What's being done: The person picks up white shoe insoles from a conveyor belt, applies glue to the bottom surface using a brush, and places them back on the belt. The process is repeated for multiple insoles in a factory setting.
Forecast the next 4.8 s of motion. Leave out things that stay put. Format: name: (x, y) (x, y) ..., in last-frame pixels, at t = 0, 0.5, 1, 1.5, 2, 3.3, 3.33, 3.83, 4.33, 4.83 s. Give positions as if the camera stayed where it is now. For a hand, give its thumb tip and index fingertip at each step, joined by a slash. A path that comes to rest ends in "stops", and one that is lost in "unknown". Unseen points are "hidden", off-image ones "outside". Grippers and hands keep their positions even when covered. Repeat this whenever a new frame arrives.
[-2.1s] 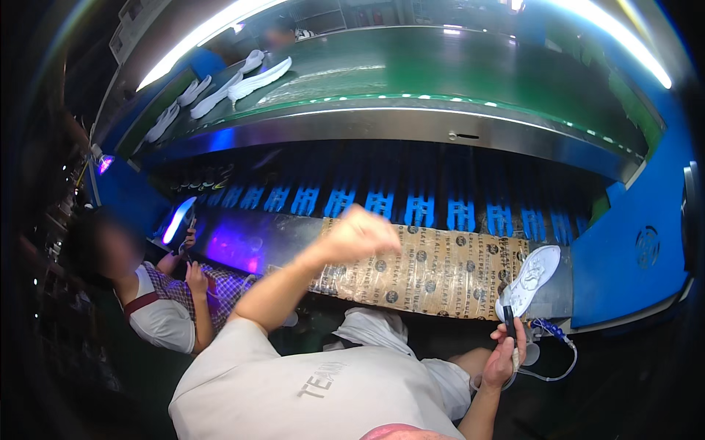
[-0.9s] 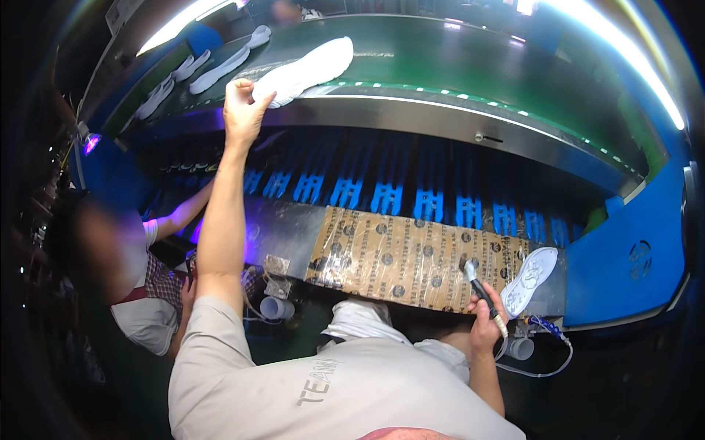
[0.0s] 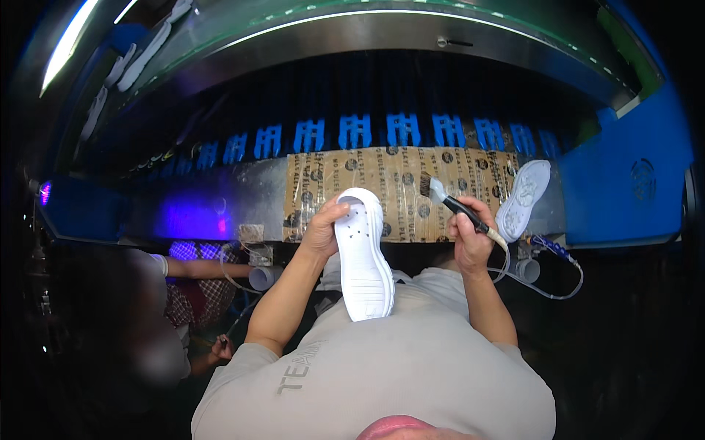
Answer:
white shoe sole: (365, 255) (374, 232) (391, 223) (386, 214) (372, 186) (396, 191) (395, 192) (376, 197) (357, 195) (370, 198)
black-handled glue brush with hose: (460, 209) (444, 217) (426, 203) (407, 223) (410, 227) (414, 236) (415, 240) (431, 230) (445, 221) (399, 258)
left hand: (345, 208)/(367, 197) (338, 194)/(379, 189) (354, 188)/(393, 183) (349, 176)/(392, 172) (332, 151)/(381, 143) (436, 146)/(422, 169) (435, 147)/(421, 169) (424, 160)/(405, 175) (402, 159)/(381, 176) (408, 161)/(392, 177)
right hand: (457, 215)/(460, 198) (435, 219)/(437, 204) (414, 207)/(415, 190) (402, 228)/(395, 210) (403, 237)/(396, 216) (410, 250)/(396, 232) (412, 252)/(397, 234) (425, 240)/(414, 223) (439, 234)/(428, 217) (396, 267)/(381, 251)

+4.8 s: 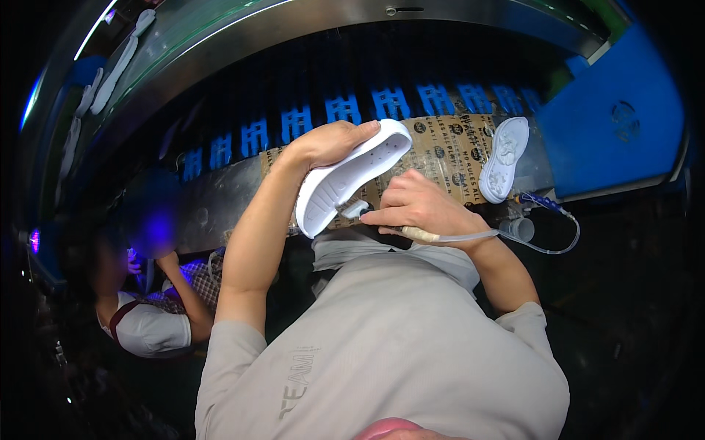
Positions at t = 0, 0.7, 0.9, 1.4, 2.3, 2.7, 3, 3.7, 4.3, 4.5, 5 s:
white shoe sole: (352, 174) outside (215, 5) stops
white shoe sole: (115, 75) (115, 75) (114, 75) (126, 61) (319, 225) (337, 260) (302, 237) (343, 192) (317, 163) (305, 148) (326, 129)
black-handled glue brush with hose: (386, 221) (427, 172) (425, 181) (426, 184) (428, 173) (420, 167) (407, 169) (366, 171) (364, 181) (369, 193) (375, 198)
left hand: (381, 126)/(369, 147) outside (135, 67)/(120, 71) (122, 93)/(109, 98) (322, 181)/(328, 166) (347, 246)/(361, 245) (295, 207)/(319, 211) (302, 161)/(338, 148) (275, 136)/(322, 119) (260, 120)/(312, 103) (305, 73)/(354, 83)
right hand: (384, 232)/(365, 216) (424, 177)/(422, 166) (421, 186)/(421, 176) (422, 191)/(422, 180) (428, 177)/(427, 167) (421, 167)/(417, 157) (407, 170)/(401, 159) (357, 184)/(347, 165) (355, 202)/(343, 184) (358, 216)/(344, 197) (365, 216)/(349, 199)

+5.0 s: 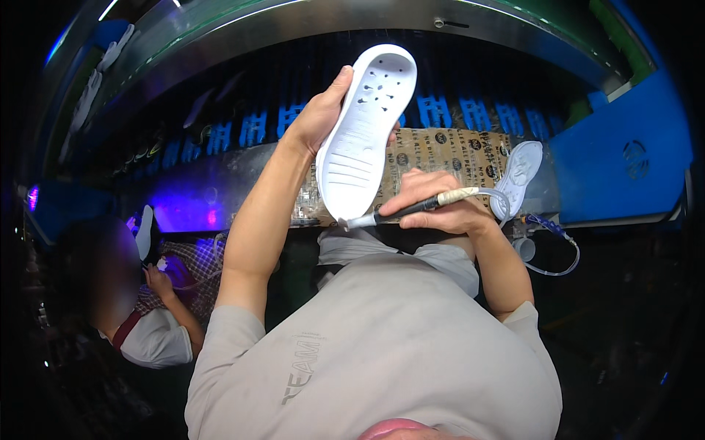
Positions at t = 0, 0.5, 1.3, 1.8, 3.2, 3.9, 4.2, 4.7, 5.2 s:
white shoe sole: (365, 133) (381, 162) (363, 174) (349, 177) (315, 169) outside stops
black-handled glue brush with hose: (405, 210) (415, 215) (439, 194) (455, 182) (447, 174) (445, 180) (444, 182) (442, 197) (440, 189)
left hand: (347, 69)/(393, 88) (423, 108)/(410, 128) (410, 128)/(391, 145) (390, 130)/(373, 147) (275, 183)/(322, 164) (239, 1)/outside outside (177, 3)/outside (171, 14)/(168, 9)
right hand: (393, 228)/(379, 208) (404, 228)/(387, 213) (426, 214)/(413, 197) (443, 200)/(432, 183) (443, 176)/(443, 166) (439, 181)/(439, 170) (439, 184)/(441, 171) (434, 201)/(437, 186) (432, 192)/(435, 178)

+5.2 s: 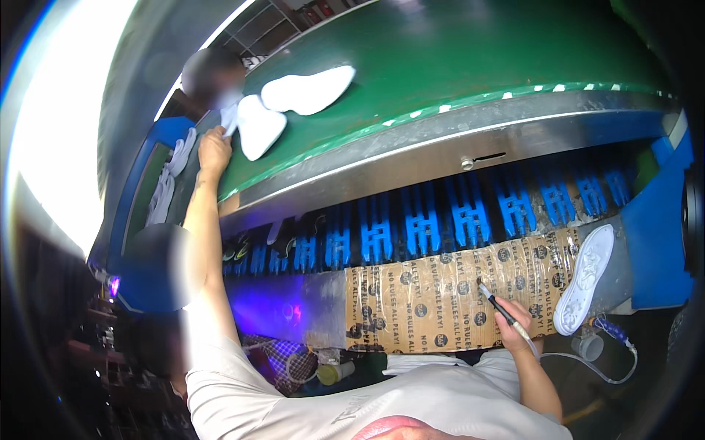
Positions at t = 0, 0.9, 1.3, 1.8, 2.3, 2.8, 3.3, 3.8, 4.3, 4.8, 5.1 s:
white shoe sole: (230, 113) (231, 187) (275, 201) (310, 194) (329, 191) (372, 269) (387, 282) (400, 283) (305, 36) (324, 41) (324, 41)
left hand: (228, 139)/(224, 133) (241, 225)/(235, 215) (268, 248)/(266, 232) (287, 249)/(274, 232) (320, 249)/(304, 226) (358, 300)/(380, 295) (370, 323)/(393, 298) (378, 330)/(401, 302) (249, 75)/(269, 72) (259, 123)/(260, 125) (272, 125)/(271, 125)

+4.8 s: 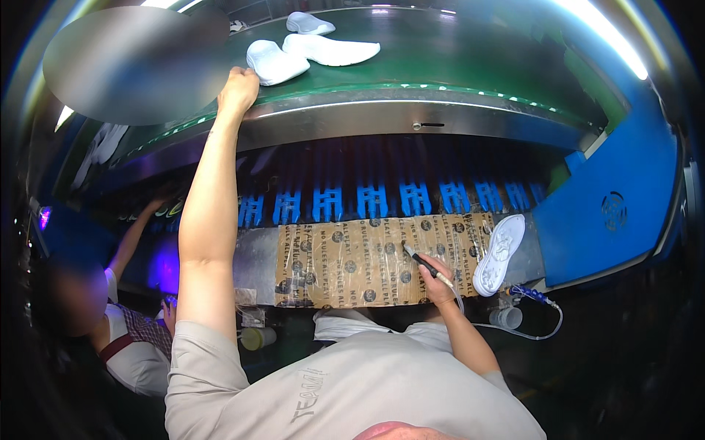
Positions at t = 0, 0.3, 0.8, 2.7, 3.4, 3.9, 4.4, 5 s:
black-handled glue brush with hose: (426, 265) (424, 265) (464, 281) hidden hidden hidden hidden hidden
left hand: (252, 69)/(247, 73) (255, 77)/(252, 79) (242, 79)/(237, 79) (245, 85)/(241, 76) (266, 80)/(251, 86) stops
right hand: (421, 268)/(422, 256) (419, 268)/(419, 256) (460, 284)/(463, 273) (431, 313)/(458, 313) (435, 308)/(466, 311) (435, 304)/(463, 304) stops

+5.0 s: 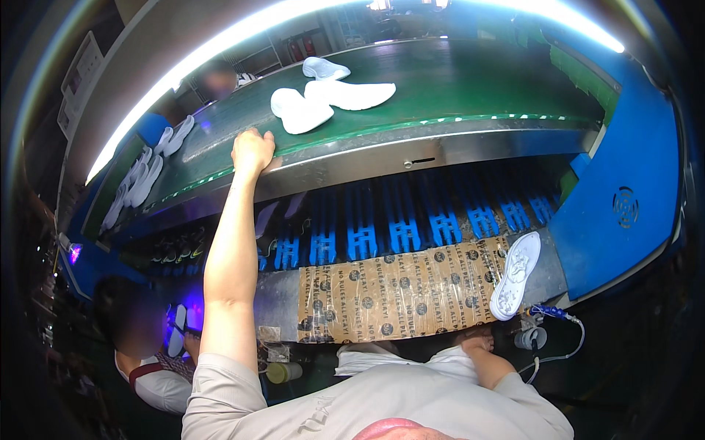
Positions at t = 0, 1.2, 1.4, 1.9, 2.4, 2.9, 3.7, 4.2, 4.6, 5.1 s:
left hand: (269, 134)/(257, 140) (271, 133)/(260, 140) (271, 133)/(260, 139) (270, 135)/(259, 142) (270, 134)/(258, 141) (269, 134)/(258, 143) (267, 131)/(256, 140) (267, 131)/(256, 138) (271, 129)/(260, 132) (254, 119)/(242, 118)
right hand: (460, 333)/(492, 329) (461, 335)/(493, 332) (460, 335)/(494, 334) (460, 334)/(491, 331) (462, 333)/(492, 332) (461, 334)/(492, 330) (462, 333)/(491, 335) (464, 337)/(495, 335) (460, 347)/(480, 337) (491, 356)/(494, 353)

